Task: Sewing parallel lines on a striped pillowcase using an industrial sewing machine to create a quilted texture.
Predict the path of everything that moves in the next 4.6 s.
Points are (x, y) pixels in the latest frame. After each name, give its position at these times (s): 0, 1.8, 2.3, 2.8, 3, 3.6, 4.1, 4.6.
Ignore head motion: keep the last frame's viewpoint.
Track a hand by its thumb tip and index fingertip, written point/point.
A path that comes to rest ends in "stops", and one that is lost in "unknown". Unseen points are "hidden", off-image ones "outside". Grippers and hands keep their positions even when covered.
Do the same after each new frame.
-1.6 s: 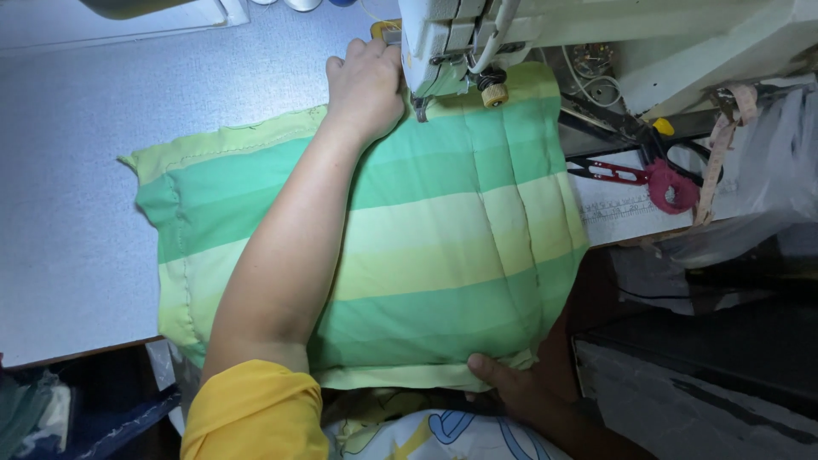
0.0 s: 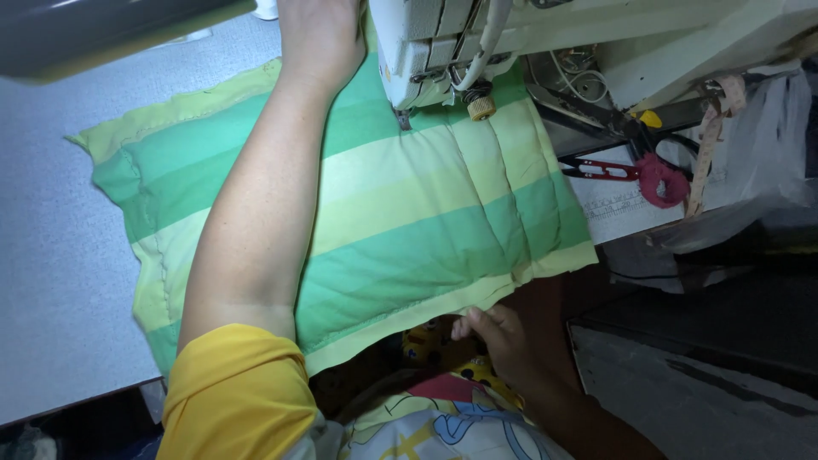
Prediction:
green striped pillowcase: (351, 204) (356, 184) (353, 159) (353, 153) (355, 160) (353, 159) (338, 150) (328, 138)
right hand: (470, 313)/(461, 336) (452, 297)/(447, 286) (447, 263)/(440, 256) (443, 252)/(437, 242) (452, 253)/(436, 245) (443, 255)/(437, 250) (435, 242)/(430, 236) (435, 219)/(423, 221)

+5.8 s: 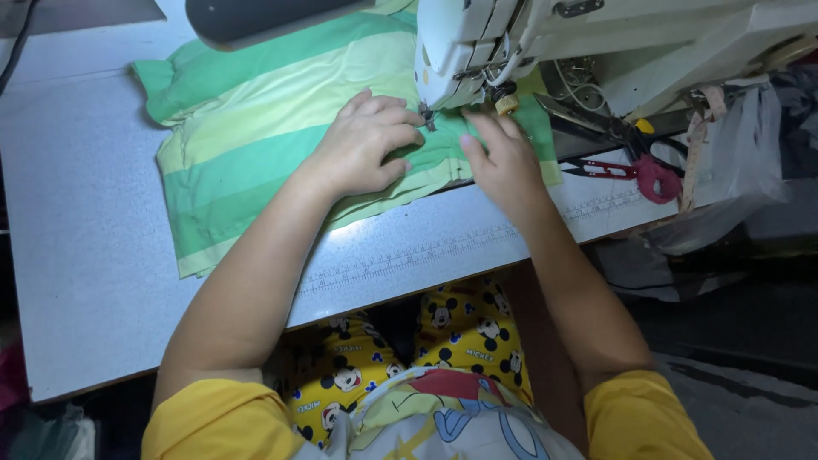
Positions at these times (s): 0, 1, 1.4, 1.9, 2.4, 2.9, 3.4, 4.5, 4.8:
green striped pillowcase: (335, 121) (342, 112) (337, 105) (328, 99) (334, 99) (343, 159) (338, 160) (353, 154) (356, 151)
left hand: (411, 167)/(416, 144) (402, 168)/(425, 147) (401, 152)/(418, 133) (397, 133)/(409, 114) (287, 83)/(247, 29) (318, 178)/(309, 176) (341, 52)/(305, 55) (346, 44)/(349, 41) (354, 45)/(372, 16)
right hand: (467, 139)/(466, 114) (456, 138)/(465, 127) (460, 128)/(462, 115) (456, 118)/(465, 100) (466, 107)/(474, 99) (464, 111)/(476, 92) (466, 112)/(489, 103) (467, 110)/(488, 96) (467, 109)/(487, 96)

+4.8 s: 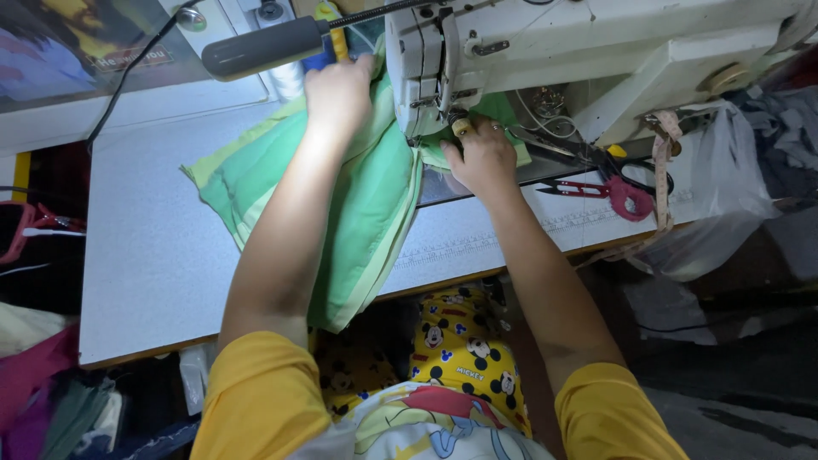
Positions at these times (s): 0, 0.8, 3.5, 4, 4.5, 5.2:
green striped pillowcase: (351, 179) (336, 179) (303, 195) (291, 199) (255, 223) (261, 218)
left hand: (349, 95)/(363, 74) (303, 80)/(312, 85) (402, 154)/(394, 138) (391, 167)/(388, 147) (368, 189)/(369, 173) (380, 187)/(386, 184)

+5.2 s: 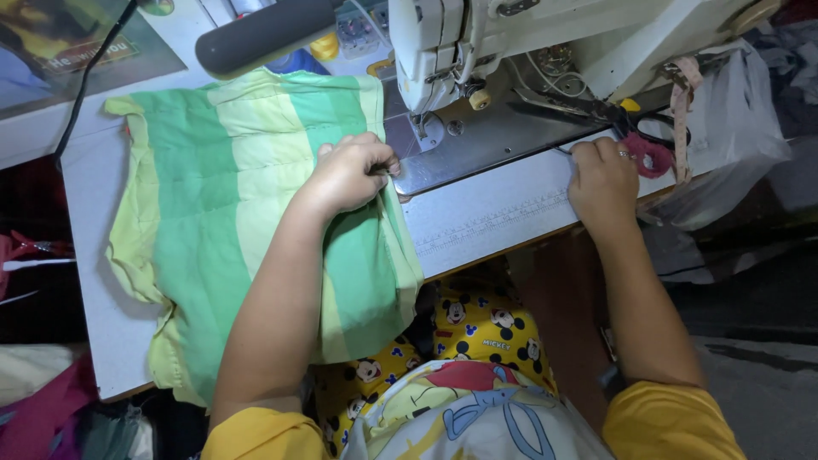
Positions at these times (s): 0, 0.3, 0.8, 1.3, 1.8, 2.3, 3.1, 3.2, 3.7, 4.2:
green striped pillowcase: (262, 230) (258, 227) (258, 229) (258, 229) (256, 228) (257, 235) (254, 249) (248, 247) (240, 232) (253, 242)
red thread snips: (582, 156) (519, 164) (402, 173) (406, 173) (396, 173) (543, 152) stops
blue thread spool: (297, 64) (297, 64) (297, 64) (297, 64) (297, 64) (297, 64) (297, 64) (327, 115) (296, 50) (312, 104)
left hand: (385, 180)/(391, 176) (374, 188)/(416, 147) (378, 170)/(401, 120) (370, 191)/(371, 160) (350, 186)/(366, 162) (345, 188)/(367, 167) (367, 222)/(382, 224) (363, 229)/(377, 228) (361, 235)/(368, 235) (328, 164)/(300, 125)
right hand: (583, 157)/(575, 151) (523, 160)/(513, 155) (398, 173)/(403, 168) (409, 172)/(424, 172) (401, 176)/(413, 180) (450, 152)/(443, 129) (415, 164)/(393, 156) (359, 146)/(328, 133) (332, 105)/(283, 76) (318, 98)/(277, 86)

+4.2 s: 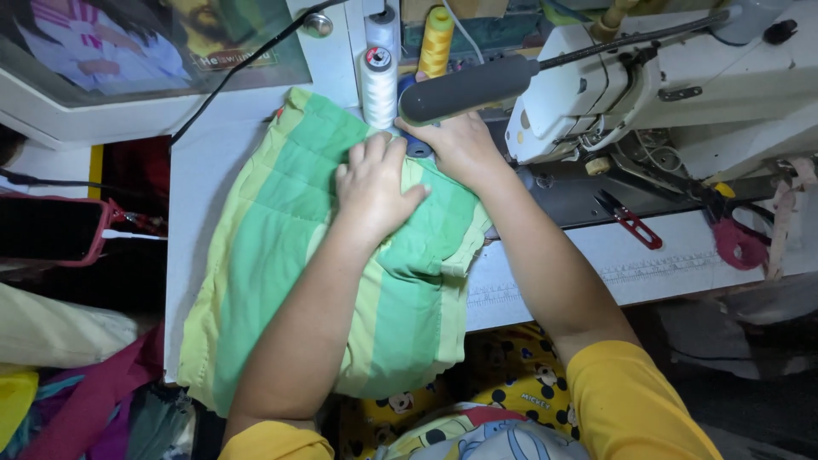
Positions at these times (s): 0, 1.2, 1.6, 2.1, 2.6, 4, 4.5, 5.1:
green striped pillowcase: (335, 253) (330, 252) (332, 262) (348, 270) (396, 308) (441, 282) (446, 288) (459, 281)
blue thread spool: (415, 132) (419, 55) stops
yellow thread spool: (435, 42) (444, 34) (454, 51) stops
left hand: (422, 192)/(404, 150) (400, 183)/(397, 152) (401, 154)/(390, 121) (323, 148)/(305, 131) (470, 207)/(460, 200) (385, 190)/(373, 180) (483, 206)/(473, 195) (492, 183)/(493, 172)
right hand: (428, 129)/(394, 112) (423, 69)/(440, 40) (395, 117)/(398, 105) (420, 222)/(430, 208) (513, 282)/(522, 260) (531, 227)/(538, 196) (523, 207)/(526, 190) (539, 196)/(532, 189)

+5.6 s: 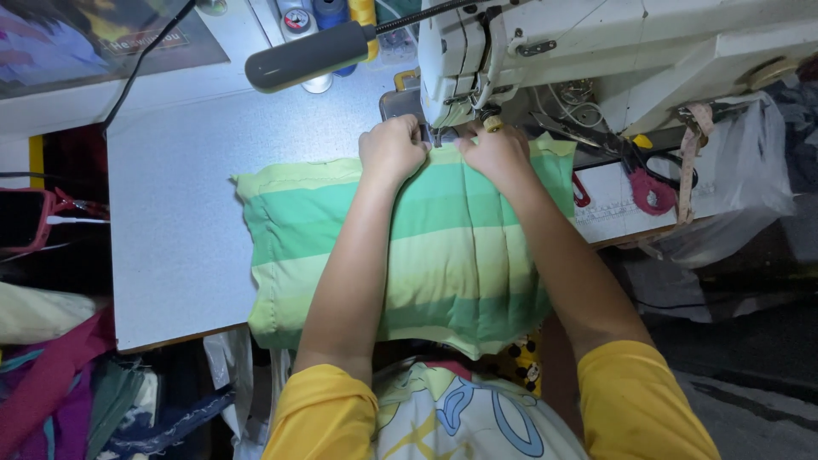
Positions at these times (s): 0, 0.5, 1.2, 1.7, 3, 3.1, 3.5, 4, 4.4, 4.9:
green striped pillowcase: (409, 243) (412, 234) (415, 239) (415, 242) (419, 223) stops
left hand: (423, 144)/(416, 147) (417, 139)/(417, 143) (414, 140)/(414, 147) (426, 139)/(415, 140) (413, 117)/(413, 119) (411, 117)/(410, 113) (443, 194)/(427, 158) (443, 195)/(432, 153) (430, 179)/(426, 153) (418, 152)/(405, 139)
right hand: (463, 137)/(470, 138) (467, 137)/(456, 138) (448, 161)/(441, 154) (457, 167)/(446, 149) (529, 138)/(541, 120) (549, 160)/(576, 138) (550, 180)/(559, 144) (565, 168)/(553, 148) (445, 194)/(444, 164) (440, 196)/(440, 170)

